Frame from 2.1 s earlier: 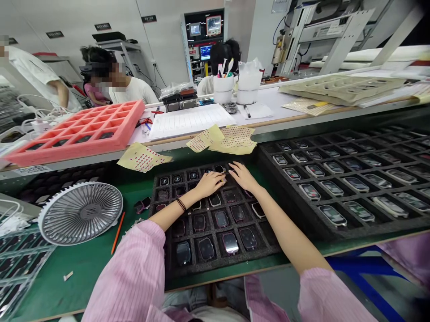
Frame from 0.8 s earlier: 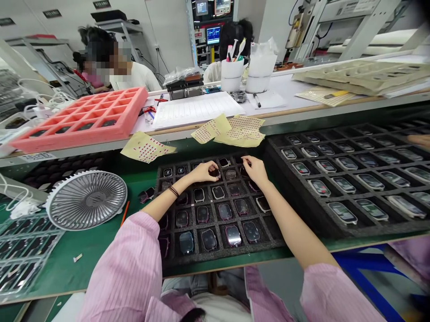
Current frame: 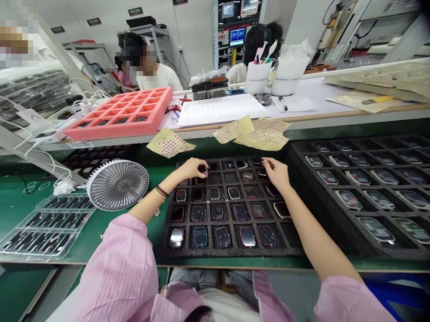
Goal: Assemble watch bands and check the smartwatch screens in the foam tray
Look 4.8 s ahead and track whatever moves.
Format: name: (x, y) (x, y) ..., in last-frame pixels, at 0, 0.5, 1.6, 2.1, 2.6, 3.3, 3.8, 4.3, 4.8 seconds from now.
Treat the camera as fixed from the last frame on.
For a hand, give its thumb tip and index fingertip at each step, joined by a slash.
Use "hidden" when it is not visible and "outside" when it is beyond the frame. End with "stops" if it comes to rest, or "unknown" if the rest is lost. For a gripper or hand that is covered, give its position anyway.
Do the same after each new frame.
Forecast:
stack of purple smartwatch bodies: (202, 169) (196, 174) (172, 199) (178, 202) (178, 202) (171, 202) stops
left hand: (206, 176)/(208, 171) (198, 180)/(200, 172) (176, 207)/(173, 183) (157, 215)/(160, 213) (158, 214)/(160, 214) (160, 200)/(163, 195) (155, 212)/(159, 212) (159, 214)/(157, 215) (160, 198)/(162, 193)
right hand: (265, 161)/(260, 160) (269, 159)/(264, 158) (163, 197)/(163, 190) (176, 194)/(167, 198) (177, 195)/(168, 198) (170, 197)/(168, 184) (174, 194)/(172, 184) (173, 195)/(172, 184) (170, 201)/(172, 185)

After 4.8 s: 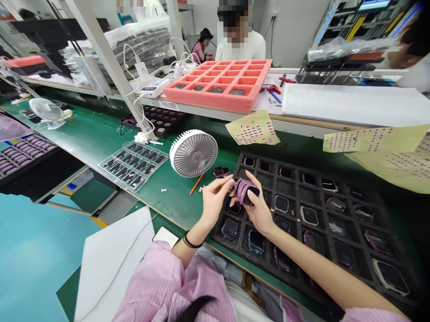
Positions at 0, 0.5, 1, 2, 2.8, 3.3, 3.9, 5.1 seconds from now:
stack of purple smartwatch bodies: (245, 191) (251, 194) (244, 189) (243, 200) (235, 203) (239, 201) (239, 211) (240, 202)
left hand: (233, 181)/(233, 176) (241, 183)/(243, 182) (225, 191)/(224, 188) (230, 206)/(232, 205) (212, 194)/(210, 191) (209, 191)/(209, 190) (227, 213)/(230, 212) (227, 187)/(228, 186)
right hand: (246, 190)/(246, 172) (249, 196)/(253, 175) (248, 184)/(242, 171) (239, 189)/(229, 192) (234, 194)/(221, 189) (238, 191)/(224, 188) (232, 200)/(225, 204) (238, 191)/(228, 194)

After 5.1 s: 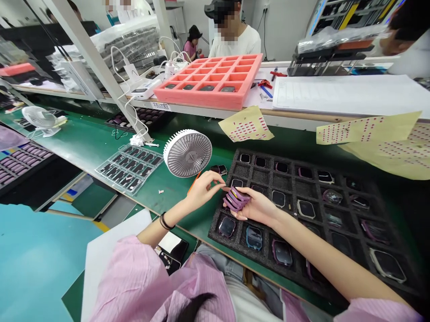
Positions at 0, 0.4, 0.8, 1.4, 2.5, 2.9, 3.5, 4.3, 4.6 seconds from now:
stack of purple smartwatch bodies: (236, 199) (236, 206) (237, 211) (269, 199) (300, 191) (314, 188) (307, 187) (302, 189) (302, 188)
left hand: (223, 185)/(224, 184) (233, 200)/(236, 199) (235, 207)/(233, 206) (267, 203)/(265, 180) (303, 205)/(314, 187) (302, 184)/(297, 162) (280, 173)/(289, 167) (279, 174)/(288, 168) (264, 165)/(273, 158)
right hand: (234, 188)/(224, 192) (233, 192)/(228, 206) (233, 196)/(228, 212) (263, 189)/(252, 187) (295, 191)/(292, 185) (305, 183)/(305, 179) (299, 186)/(299, 179) (294, 188)/(293, 180) (293, 188)/(293, 180)

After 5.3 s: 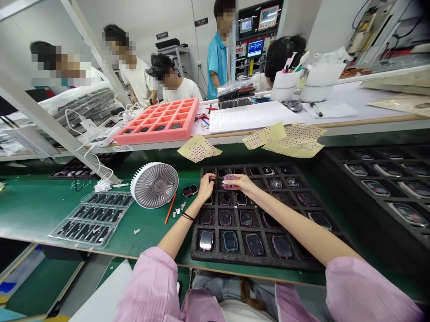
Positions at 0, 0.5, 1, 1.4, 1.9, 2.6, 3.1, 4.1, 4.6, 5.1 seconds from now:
stack of white and purple smartwatch bodies: hidden hidden hidden hidden (206, 196) (223, 195) (242, 195) (248, 180) (249, 182) (260, 185)
left hand: (211, 182)/(216, 176) (237, 191)/(240, 173) (240, 187)/(240, 171) (222, 189)/(227, 184) (208, 204)/(211, 195) (226, 202)/(232, 191) (240, 204)/(246, 194) (248, 176)/(249, 178) (247, 177)/(252, 178) (266, 193)/(266, 183)
right hand: (223, 183)/(224, 178) (231, 182)/(230, 180) (250, 171)/(247, 171) (242, 186)/(236, 177) (239, 193)/(233, 186) (255, 188)/(247, 179) (258, 185)/(250, 178) (258, 185)/(252, 177) (257, 187)/(248, 175) (277, 178)/(267, 163)

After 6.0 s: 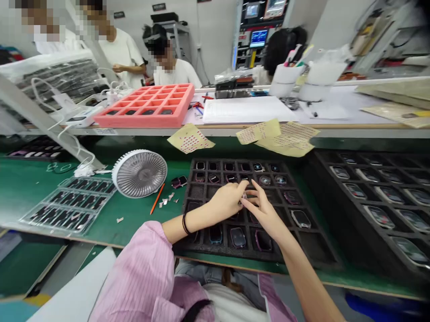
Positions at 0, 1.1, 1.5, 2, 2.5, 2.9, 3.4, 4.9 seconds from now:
stack of white and purple smartwatch bodies: (245, 194) (220, 209) (219, 209) (218, 212) (215, 217) (211, 225) (220, 217) (211, 225)
left hand: (239, 201)/(247, 186) (179, 202)/(182, 204) (204, 219)/(206, 219) (202, 222)/(205, 224) (206, 228)/(208, 226) (201, 229)/(197, 219) (171, 200)/(173, 197) (204, 233)/(204, 224)
right hand: (244, 199)/(250, 179) (222, 201)/(209, 196) (220, 200)/(208, 199) (218, 202)/(205, 205) (217, 208)/(207, 211) (210, 217)/(200, 212) (220, 208)/(209, 203) (209, 215)/(202, 225)

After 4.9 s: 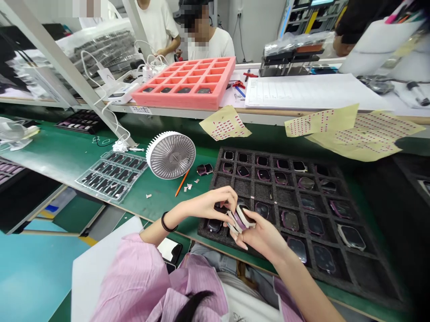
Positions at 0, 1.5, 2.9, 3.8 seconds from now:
left hand: (234, 226)/(233, 217) (228, 221)/(235, 225) (232, 228)/(233, 225) (190, 188)/(193, 186)
right hand: (240, 209)/(231, 217) (239, 206)/(230, 213) (237, 211)/(226, 228) (238, 209)/(221, 205)

